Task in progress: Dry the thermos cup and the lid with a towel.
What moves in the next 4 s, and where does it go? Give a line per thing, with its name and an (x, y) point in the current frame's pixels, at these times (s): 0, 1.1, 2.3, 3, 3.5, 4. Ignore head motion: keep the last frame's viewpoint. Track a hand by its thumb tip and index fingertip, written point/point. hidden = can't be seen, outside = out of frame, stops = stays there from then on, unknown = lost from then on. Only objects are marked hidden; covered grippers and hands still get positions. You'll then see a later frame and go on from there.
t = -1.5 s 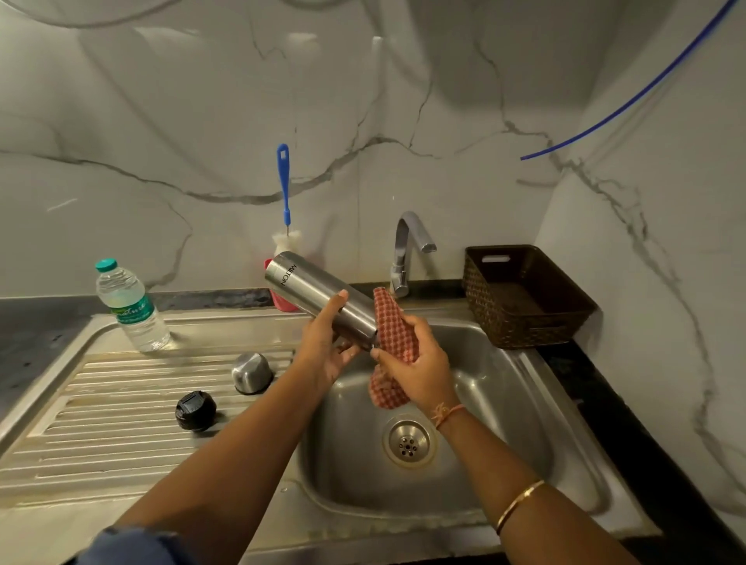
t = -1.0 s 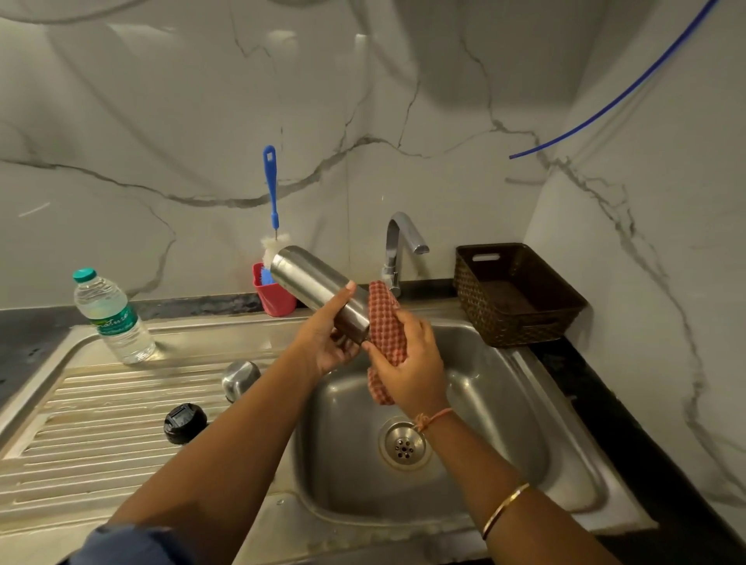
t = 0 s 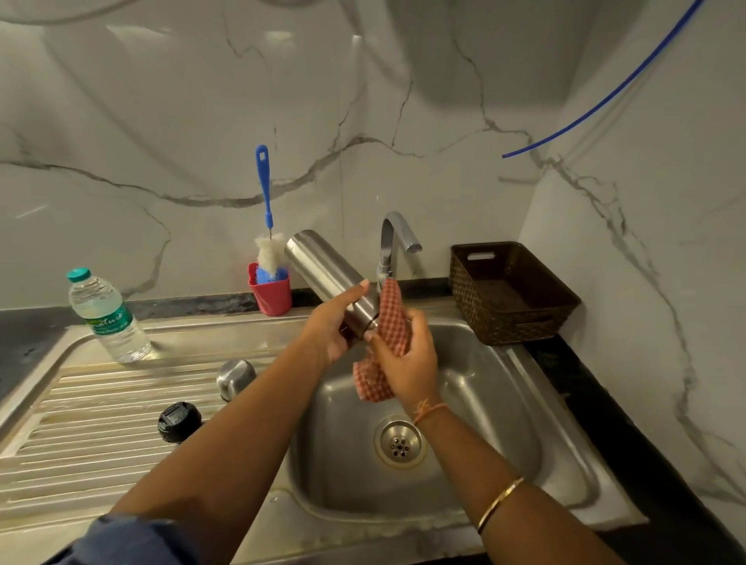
stainless steel thermos: (333, 280) (325, 259) (332, 263) (336, 263) (335, 265) (338, 259)
red checkered towel: (388, 334) (376, 306) (380, 324) (391, 341) (384, 325) (388, 316)
left hand: (373, 288)/(362, 304) (355, 283)/(361, 290) (366, 285)/(364, 297) (373, 280)/(374, 295) (382, 280)/(369, 300) (377, 277)/(372, 291)
right hand: (370, 330)/(391, 310) (365, 332)/(377, 295) (367, 325)/(391, 292) (393, 300)/(398, 298) (372, 326)/(393, 293) (379, 316)/(398, 284)

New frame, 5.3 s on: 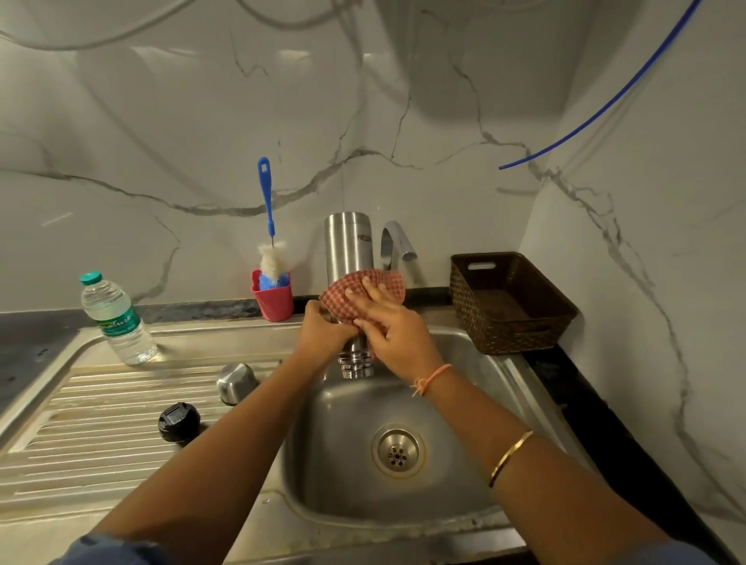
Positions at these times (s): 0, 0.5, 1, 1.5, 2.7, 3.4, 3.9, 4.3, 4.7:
stainless steel thermos: (351, 280) (346, 293) (353, 309) (350, 311) (320, 309) (331, 316) (327, 315) (332, 325) (333, 310)
red checkered towel: (359, 291) (376, 280) (382, 247) (365, 278) (342, 310) (363, 318) (359, 327) (363, 286) (354, 270)
left hand: (361, 330)/(335, 307) (367, 337)/(340, 315) (363, 363)/(345, 324) (334, 327)/(336, 287) (312, 265)/(302, 257) (336, 274)/(319, 254) (350, 277)/(332, 246) (338, 263)/(331, 252) (347, 246)/(332, 240)
right hand: (359, 319)/(351, 285) (368, 265)/(356, 261) (358, 236)/(384, 208) (328, 294)/(359, 250) (340, 287)/(342, 261) (360, 290)/(336, 292) (364, 283)/(336, 280) (333, 289)/(352, 252) (324, 277)/(352, 230)

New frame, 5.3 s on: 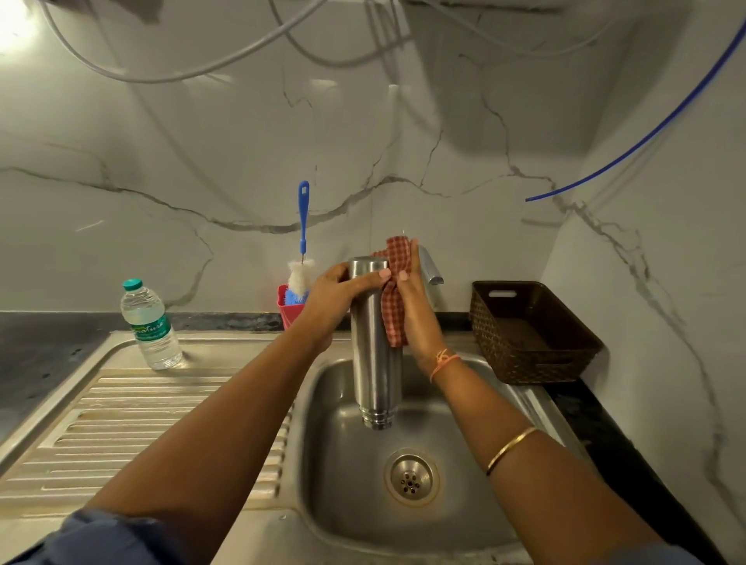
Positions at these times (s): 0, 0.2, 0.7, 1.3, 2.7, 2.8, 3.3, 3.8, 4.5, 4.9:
stainless steel thermos: (374, 340) (358, 327) (375, 337) (394, 349) (364, 315) (361, 319) (351, 313) (379, 318) (373, 329) (389, 348)
red checkered towel: (394, 289) (386, 352) (403, 321) (412, 287) (392, 361) (388, 359) (391, 346) (368, 384) (438, 302) (427, 311)
left hand: (385, 274)/(372, 267) (374, 256)/(352, 260) (370, 271)/(370, 272) (403, 285)/(395, 290) (364, 247)/(342, 263) (362, 255)/(341, 268) (346, 261)/(310, 285) (361, 244)/(348, 259) (329, 324)/(340, 353) (413, 362)/(388, 311)
right hand: (399, 271)/(408, 244) (381, 329)/(384, 305) (396, 296)/(382, 287) (409, 274)/(423, 242) (372, 366)/(398, 311) (370, 360)/(397, 305) (371, 395)/(377, 335) (397, 309)/(373, 320) (421, 285)/(421, 277) (406, 296)/(410, 282)

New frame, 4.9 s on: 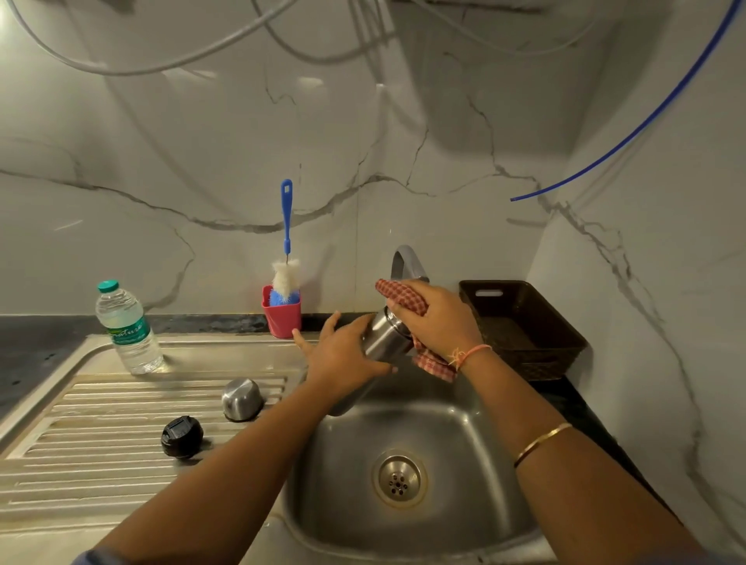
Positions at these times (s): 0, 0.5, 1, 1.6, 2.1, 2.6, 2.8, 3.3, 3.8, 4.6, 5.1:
stainless steel thermos: (374, 350) (366, 329) (347, 350) (371, 356) (383, 369) (372, 380) (364, 378) (295, 390) (150, 428) (145, 345) (154, 342)
red checkered towel: (413, 311) (401, 333) (393, 333) (412, 329) (401, 319) (393, 332) (385, 334) (365, 373) (295, 392) (296, 379) (311, 371)
left hand: (398, 363)/(374, 312) (382, 310)/(351, 300) (336, 321)/(332, 337) (356, 342)/(374, 363) (406, 395)/(384, 347) (400, 397)/(366, 362) (395, 400)/(358, 367) (319, 417)/(286, 373) (148, 467)/(154, 400) (151, 365)/(132, 332) (165, 359)/(140, 334)
right hand: (391, 297)/(395, 283) (389, 334)/(379, 323) (398, 334)/(413, 311) (376, 345)/(424, 300) (368, 338)/(397, 285) (374, 347)/(391, 308) (372, 344)/(377, 320) (365, 339)/(372, 345) (299, 362)/(317, 366) (294, 352)/(316, 355) (315, 346)/(334, 348)

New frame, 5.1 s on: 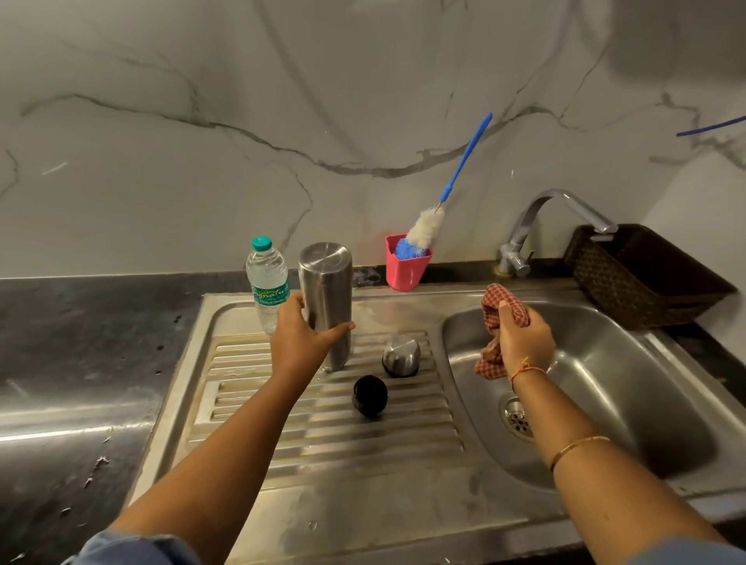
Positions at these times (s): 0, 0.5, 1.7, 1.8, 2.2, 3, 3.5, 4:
red checkered towel: (497, 327) (498, 341) (498, 376) (501, 391) (514, 394) (590, 348) (593, 331) (603, 327)
black thermos lid: (369, 395) (369, 395) (369, 395) (369, 395) (396, 396) (568, 334) (570, 315) (564, 311)
left hand: (352, 321)/(312, 295) (352, 324)/(313, 291) (347, 401)/(325, 378) (375, 411)/(345, 371) (414, 407)/(389, 380) (585, 334)/(581, 337) (583, 308)/(586, 316) (579, 315)/(562, 308)
right hand: (508, 302)/(513, 303) (510, 314)/(513, 316) (502, 361)/(498, 357) (504, 359)/(498, 362) (518, 361)/(510, 366) (582, 337)/(565, 316) (600, 318)/(590, 287) (601, 299)/(594, 292)

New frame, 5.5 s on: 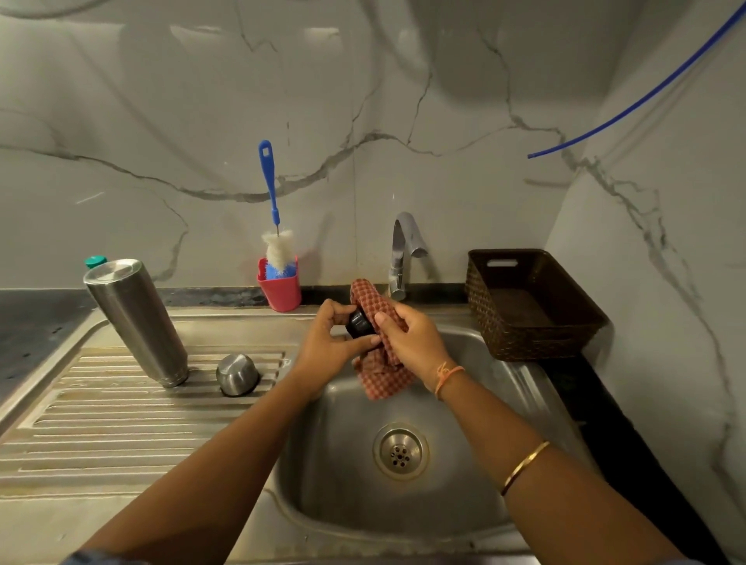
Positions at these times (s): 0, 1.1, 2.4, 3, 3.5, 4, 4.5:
red checkered towel: (377, 344) (361, 310) (367, 327) (401, 357) (405, 356) (381, 347) (387, 362)
black thermos lid: (359, 324) (345, 333) hidden (365, 323) (367, 325) (360, 317) (371, 326)
left hand: (376, 339)/(358, 315) (354, 323)/(365, 327) (359, 325)/(380, 328) (347, 322)/(372, 319) (372, 350)/(373, 305) (368, 316)/(375, 323) (377, 331)/(378, 333)
right hand: (377, 312)/(379, 295) (359, 320)/(363, 293) (368, 332)/(371, 302) (412, 336)/(415, 315) (410, 319)/(389, 305) (387, 319)/(391, 300) (390, 328)/(385, 326)

